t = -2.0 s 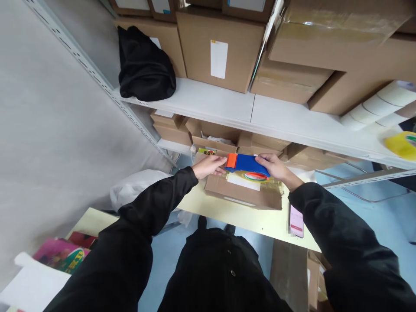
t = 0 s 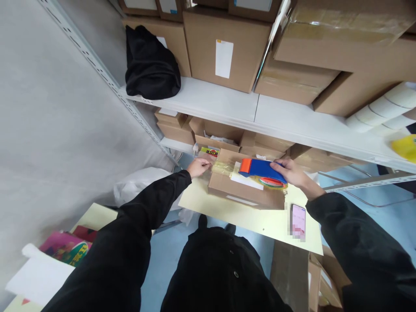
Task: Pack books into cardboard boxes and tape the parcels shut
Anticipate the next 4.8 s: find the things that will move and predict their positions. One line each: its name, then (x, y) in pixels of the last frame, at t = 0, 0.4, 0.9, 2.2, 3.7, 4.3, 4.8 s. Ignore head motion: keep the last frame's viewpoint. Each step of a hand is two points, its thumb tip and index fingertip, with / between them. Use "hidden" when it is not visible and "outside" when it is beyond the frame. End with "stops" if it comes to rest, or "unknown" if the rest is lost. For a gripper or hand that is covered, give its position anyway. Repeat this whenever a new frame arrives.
blue and orange tape dispenser: (263, 171) (267, 173) (295, 181) (406, 213) (336, 209) (324, 202) (305, 200)
left hand: (212, 167)/(212, 168) (210, 169)/(210, 157) (230, 200)/(228, 161) (280, 218)/(293, 188) (273, 214)/(287, 186) (258, 197)/(267, 169) (220, 178)/(215, 164)
right hand: (270, 164)/(273, 173) (269, 165)/(274, 174) (267, 165)/(273, 174) (333, 194)/(343, 202) (292, 197)/(299, 198) (306, 204)/(306, 203) (281, 209)/(282, 208)

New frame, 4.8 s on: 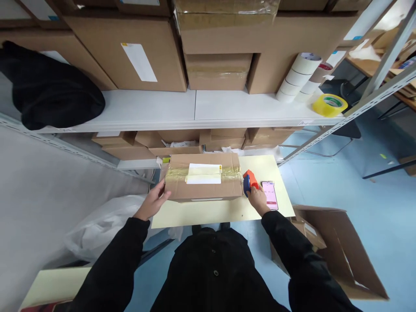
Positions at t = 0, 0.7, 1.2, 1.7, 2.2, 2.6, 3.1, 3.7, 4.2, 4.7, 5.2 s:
brown cardboard box with white labels: (203, 177) (206, 179) (210, 192) (210, 190) (211, 190) (211, 186) (211, 198) (212, 191) (214, 191) (218, 197) (217, 197)
blue and orange tape dispenser: (250, 182) (225, 208) (225, 208) (225, 208) (225, 208) (225, 208) (225, 208) (225, 208) hidden hidden hidden
left hand: (171, 190)/(168, 175) (174, 197)/(173, 186) (178, 186)/(180, 173) (185, 186)/(181, 173) (182, 227)/(179, 209) (176, 218)/(179, 211) (166, 193)/(167, 191) (170, 187)/(166, 179) (183, 205)/(182, 195) (186, 234)/(182, 192) (191, 226)/(180, 191)
right hand: (249, 192)/(250, 191) (239, 192)/(237, 188) (241, 169)/(239, 172) (236, 182)/(240, 171) (241, 220)/(237, 208) (247, 206)/(240, 199) (249, 167)/(245, 166) (239, 170)/(240, 158) (242, 191)/(233, 185) (250, 204)/(233, 177) (252, 208)/(234, 173)

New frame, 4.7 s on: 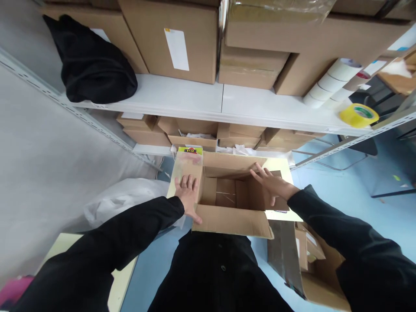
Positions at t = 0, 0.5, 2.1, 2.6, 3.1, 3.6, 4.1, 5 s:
yellow-green book in translucent sleeve: (189, 159) (189, 159) (183, 157) (172, 147) (150, 127) (257, 169) (240, 185) (237, 180)
left hand: (201, 220)/(199, 181) (204, 215)/(197, 179) (185, 175)/(174, 170) unknown
right hand: (263, 202)/(249, 174) (264, 206)/(250, 170) (268, 196)/(253, 166) (267, 197)/(252, 166) (261, 195)/(250, 164) (261, 195)/(252, 164) stops

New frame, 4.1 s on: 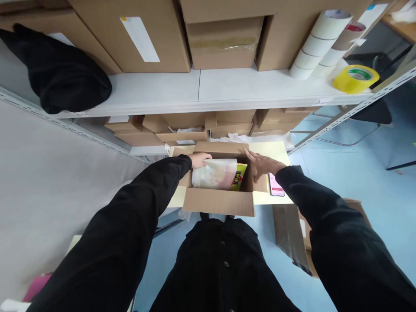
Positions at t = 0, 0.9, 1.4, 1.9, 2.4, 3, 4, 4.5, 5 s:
brown cardboard box with white labels: (220, 181) (221, 178) (220, 176) (219, 176) (221, 175) (219, 165) (215, 163) (215, 169) (215, 169)
yellow-green book in translucent sleeve: (219, 174) (198, 169) (198, 169) (198, 169) (198, 169) (198, 169) (198, 169) (198, 169) hidden
left hand: (206, 166)/(210, 164) (162, 157)/(167, 157) (166, 171)/(178, 164) (181, 205)/(191, 170) (183, 197)/(196, 177) (189, 179)/(187, 171) (187, 178)/(189, 170) (187, 179)/(186, 168) (187, 178)/(183, 164)
right hand: (253, 181)/(244, 149) (253, 180)/(243, 150) (266, 170)/(271, 160) (267, 176)/(260, 165) (260, 188)/(245, 175) (249, 177)/(250, 166) unknown

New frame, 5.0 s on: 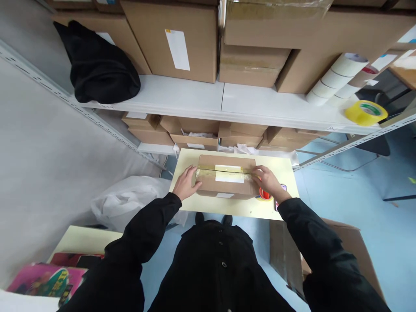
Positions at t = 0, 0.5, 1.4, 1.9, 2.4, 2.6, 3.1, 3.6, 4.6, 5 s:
blue and orange tape dispenser: (265, 192) (265, 192) (279, 172) (211, 164) (216, 167) (218, 165) (220, 163) (230, 164) (224, 166) (225, 166)
left hand: (199, 181)/(197, 167) (208, 182)/(211, 170) (212, 191)/(213, 172) (212, 196)/(213, 173) (207, 164)/(209, 162) (214, 162)/(218, 167) (217, 165)/(214, 167) (194, 165)/(189, 167) (197, 176)/(195, 171) (197, 182)/(197, 176)
right hand: (254, 176)/(251, 174) (257, 176)/(253, 173) (280, 181)/(280, 184) (235, 158)/(240, 167) (235, 161)/(241, 169) (237, 161)/(244, 169) (237, 162)/(240, 169) (244, 163)/(249, 170) (238, 166)/(245, 173) (237, 165)/(244, 172)

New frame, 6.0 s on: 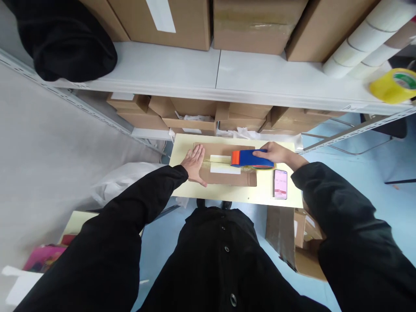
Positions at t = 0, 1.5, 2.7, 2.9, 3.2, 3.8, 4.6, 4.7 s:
brown cardboard box with white labels: (225, 166) (225, 166) (225, 166) (225, 166) (225, 166) (225, 162) (222, 163) (216, 167)
blue and orange tape dispenser: (252, 159) (292, 167) (271, 171) (268, 176) (267, 176) (270, 173) stops
left hand: (206, 185)/(204, 149) (243, 190)/(258, 166) (244, 187)/(258, 165) (245, 187)/(261, 168) (249, 184)/(265, 166) (191, 173)/(189, 158) (196, 171)/(189, 154) (192, 162)/(188, 154)
right hand: (252, 155)/(262, 161) (291, 164)/(299, 167) (274, 177)/(277, 179) (270, 179)/(273, 182) (265, 181)/(267, 183) (257, 179)/(262, 163) (247, 183)/(256, 158) unknown

